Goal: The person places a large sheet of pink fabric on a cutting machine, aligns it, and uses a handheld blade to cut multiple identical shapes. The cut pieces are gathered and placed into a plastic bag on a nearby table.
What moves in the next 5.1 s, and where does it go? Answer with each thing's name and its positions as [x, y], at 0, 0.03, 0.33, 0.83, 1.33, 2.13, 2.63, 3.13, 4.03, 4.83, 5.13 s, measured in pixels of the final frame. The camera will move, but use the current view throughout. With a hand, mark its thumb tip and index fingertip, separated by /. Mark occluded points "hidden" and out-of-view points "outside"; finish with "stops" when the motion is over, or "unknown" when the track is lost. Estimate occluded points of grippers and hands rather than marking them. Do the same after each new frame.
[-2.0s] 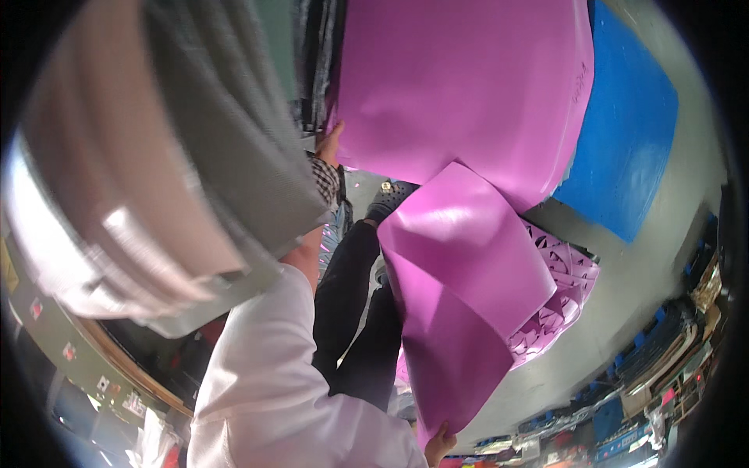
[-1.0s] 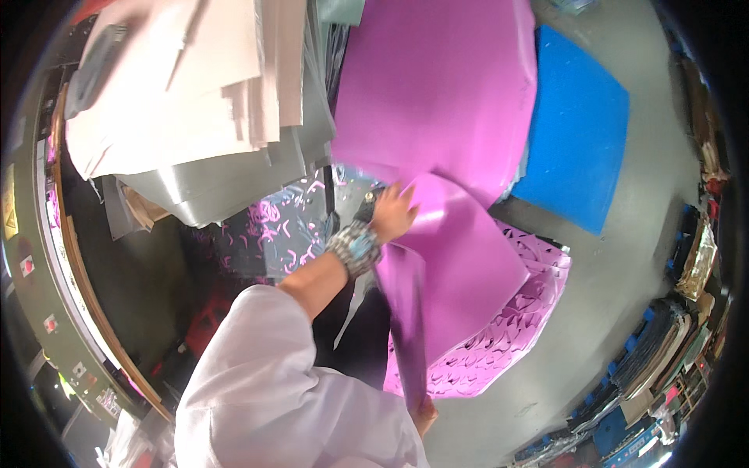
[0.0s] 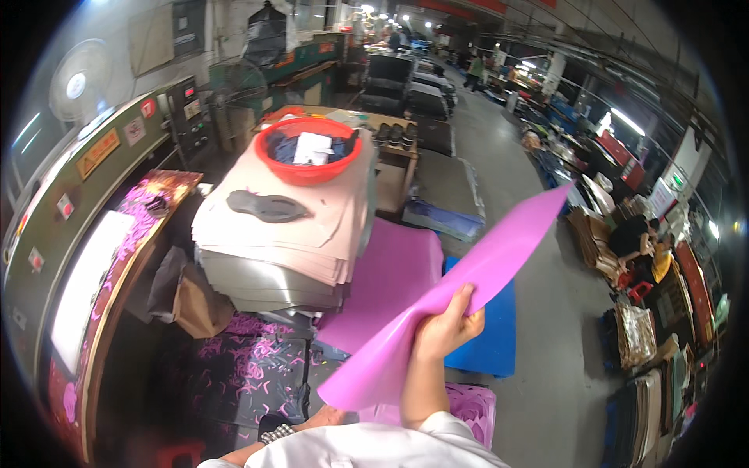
large pink sheet: [433, 310] [425, 306] [292, 353] [50, 286] [75, 309] [86, 319] [83, 318] [75, 296] [85, 280] [81, 277] [57, 284]
metal cutting die: [156, 206] [156, 206] [156, 206] [156, 206] [156, 206] [156, 206] [156, 206] [156, 206] [166, 208] [148, 218] [122, 220]
left hand: [350, 421]/[351, 394] [344, 419]/[344, 392] [254, 388]/[249, 372] [92, 388]/[97, 383] [95, 403]/[96, 406] [84, 377]/[87, 386] [84, 382]/[89, 391] [78, 376]/[81, 386] [66, 372]/[65, 379] [67, 371]/[66, 377] [71, 365]/[68, 367]
right hand: [464, 293]/[460, 294] [453, 290]/[453, 289] [318, 348]/[354, 323] [31, 207]/[32, 213] [143, 259]/[148, 253] [148, 238]/[157, 231] [150, 240]/[159, 232] [136, 234]/[146, 232] [173, 219]/[174, 196] [159, 208]/[155, 221] [126, 223]/[137, 207]

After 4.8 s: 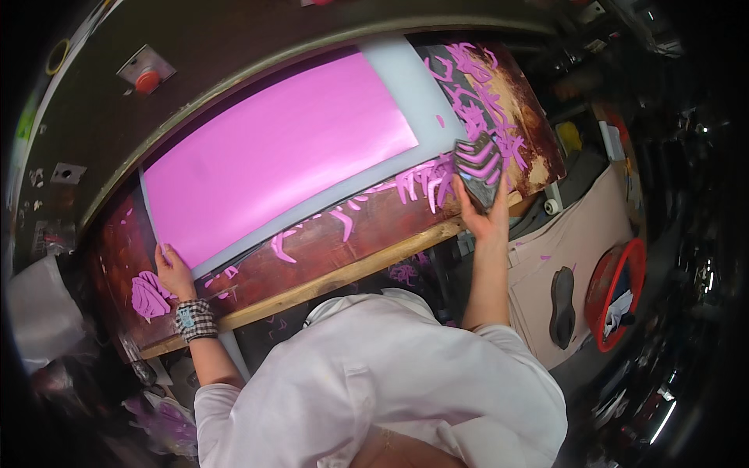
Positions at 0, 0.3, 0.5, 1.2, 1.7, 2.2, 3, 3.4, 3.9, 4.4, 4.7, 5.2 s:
large pink sheet: [279, 154] [208, 193] [167, 230] [150, 217] stops
metal cutting die: [479, 167] [464, 199] [251, 197] [169, 227] [169, 227] [169, 227] [178, 216] [187, 199] [171, 207] stops
sliding wooden press table: [339, 228] [339, 228] [339, 228] [207, 276] [224, 247] [232, 254] [238, 273] [238, 273] [241, 258] [262, 247] [258, 245] [241, 258]
pink slotted cut pieces: hidden hidden hidden hidden hidden hidden hidden [193, 231] [183, 237] [214, 262] [211, 264] [187, 268]
left hand: [166, 245]/[158, 244] [179, 242]/[170, 236] [184, 241]/[175, 230] [189, 252]/[176, 239] [209, 264]/[209, 262] [215, 274]/[215, 274] [184, 241]/[183, 235] [177, 235]/[184, 240] [168, 246]/[175, 248] [198, 267]/[202, 275] [196, 268]/[201, 274] [175, 266]/[181, 267]
right hand: [503, 173]/[477, 166] [474, 207]/[500, 181] [290, 223]/[315, 159] [270, 137]/[306, 98] [331, 76]/[405, 67] [315, 237]/[317, 232] [209, 217]/[223, 170] [221, 196]/[241, 152] [252, 166]/[270, 116] [309, 75]/[386, 51] [298, 199]/[311, 179] [258, 204]/[258, 177]

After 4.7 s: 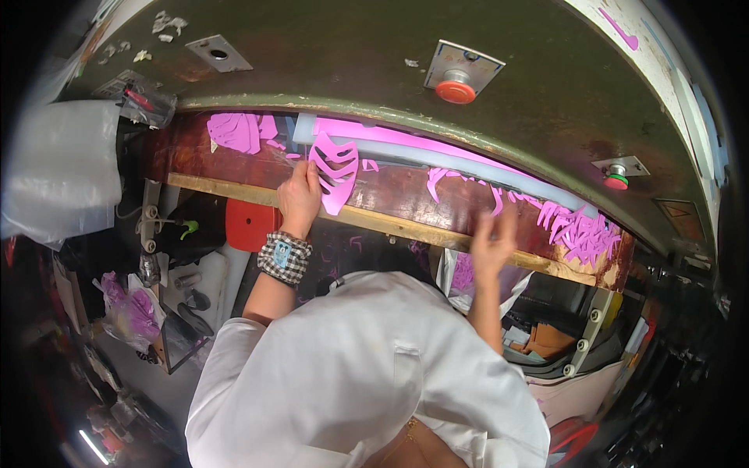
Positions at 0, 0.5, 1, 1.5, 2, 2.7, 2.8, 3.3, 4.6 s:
metal cutting die: [441, 148] [441, 148] [483, 187] [513, 188] [470, 156] [470, 156] [470, 156] [470, 156] [427, 172]
sliding wooden press table: [404, 193] [414, 223] [411, 269] [411, 269] [403, 235] [437, 185] [454, 168] [477, 143] [378, 219]
pink slotted cut pieces: [335, 171] [328, 176] [382, 180] [390, 177] [344, 179] [316, 155] [316, 142] [315, 122] [406, 173]
left hand: [312, 163]/[311, 171] [314, 164]/[316, 166] [377, 166]/[382, 174] [378, 162]/[375, 165] [324, 167]/[325, 180] [291, 145]/[298, 139] [297, 131]/[300, 128] [298, 103]/[309, 99] [401, 161]/[392, 161]
right hand: [497, 211]/[517, 205] [471, 188]/[494, 169] [485, 212]/[521, 174] [504, 215]/[548, 183] [548, 177]/[601, 179] [499, 160]/[538, 160] [444, 169]/[462, 161] [443, 107]/[468, 94] [442, 183]/[471, 163]

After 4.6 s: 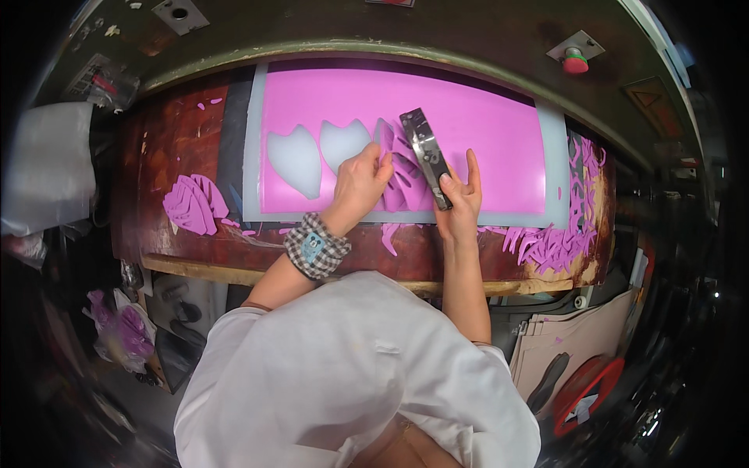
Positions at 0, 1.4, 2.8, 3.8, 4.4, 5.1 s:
metal cutting die: [426, 158] hidden [475, 160] [475, 160] [496, 151] [552, 149]
sliding wooden press table: [374, 240] [407, 246] [358, 245] [356, 249] [402, 250] [402, 250]
pink slotted cut pieces: [398, 173] [350, 230] [330, 274] [178, 196] [187, 200] [187, 200]
left hand: [389, 159]/[378, 163] [333, 225]/[330, 222] [306, 279]/[322, 268] [161, 214]/[167, 198] [319, 162]/[316, 147] [447, 153]/[437, 165]
right hand: [444, 174]/[467, 151] [548, 200]/[598, 217] [333, 273]/[353, 259] [471, 288]/[460, 263] [470, 181]/[503, 153] [540, 168]/[556, 154]

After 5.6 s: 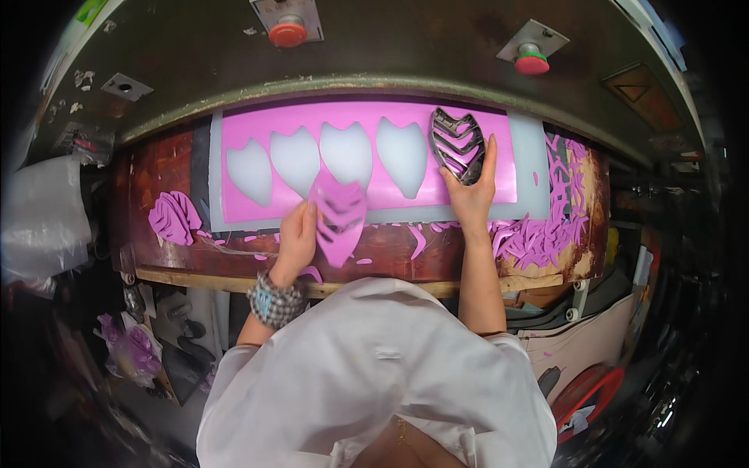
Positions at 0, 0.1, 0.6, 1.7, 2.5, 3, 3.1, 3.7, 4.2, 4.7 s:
metal cutting die: [458, 145] [450, 141] hidden [421, 145] [443, 148] [525, 192] [535, 187] [532, 197] [532, 197] [537, 187]
sliding wooden press table: [374, 240] [371, 244] [373, 252] [371, 219] stops
pink slotted cut pieces: [339, 216] [324, 243] [326, 243] [356, 249] [337, 180] [396, 168] [426, 146] [431, 154] [402, 223] [172, 216]
left hand: [312, 204]/[318, 217] [301, 239]/[305, 251] [310, 245]/[306, 249] [337, 236]/[348, 228] [314, 172]/[318, 166] [372, 145]/[375, 130] [408, 135]/[409, 124] [410, 136]/[397, 119] [407, 207]/[419, 195] [156, 212]/[152, 214]
right hand: [442, 170]/[494, 139] [437, 167]/[488, 131] [449, 110]/[517, 109] [363, 236]/[366, 223] [432, 167]/[477, 138] [524, 209]/[557, 204] [522, 198]/[564, 199] [456, 154]/[472, 142] [406, 254]/[413, 247] [524, 202]/[553, 192]

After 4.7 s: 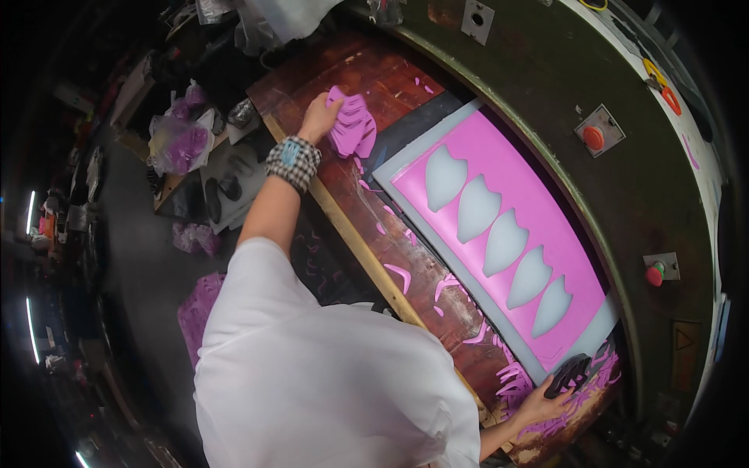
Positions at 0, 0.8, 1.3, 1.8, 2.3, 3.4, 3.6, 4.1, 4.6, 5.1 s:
large pink sheet: [509, 228] [533, 254] [551, 275] [530, 264] [506, 234] [488, 271] [479, 279] [476, 285] [524, 234] [524, 234]
metal cutting die: [569, 377] [535, 419] [528, 415] [541, 443] [569, 315] [477, 186] [477, 186] [477, 186] [477, 186] [505, 201]
sliding wooden press table: [427, 269] [427, 269] [427, 269] [427, 269] [427, 269] [444, 264] [444, 261] [445, 259] [445, 263] [448, 239]
left hand: [341, 102]/[334, 98] [498, 294]/[516, 285] [498, 318]/[499, 302] [497, 321]/[503, 309] [443, 165]/[433, 153] [395, 202]/[399, 194] [398, 201]/[401, 194] [395, 200]/[386, 202] [415, 164]/[417, 156] [463, 161]/[463, 156]
right hand: [554, 378]/[574, 388] [530, 445]/[536, 430] [526, 448]/[535, 427] [539, 460]/[537, 433] [555, 331]/[584, 332] [640, 353]/[635, 398] [606, 373]/[606, 422] [551, 394]/[547, 403] [565, 295]/[588, 299] [507, 196]/[541, 197]

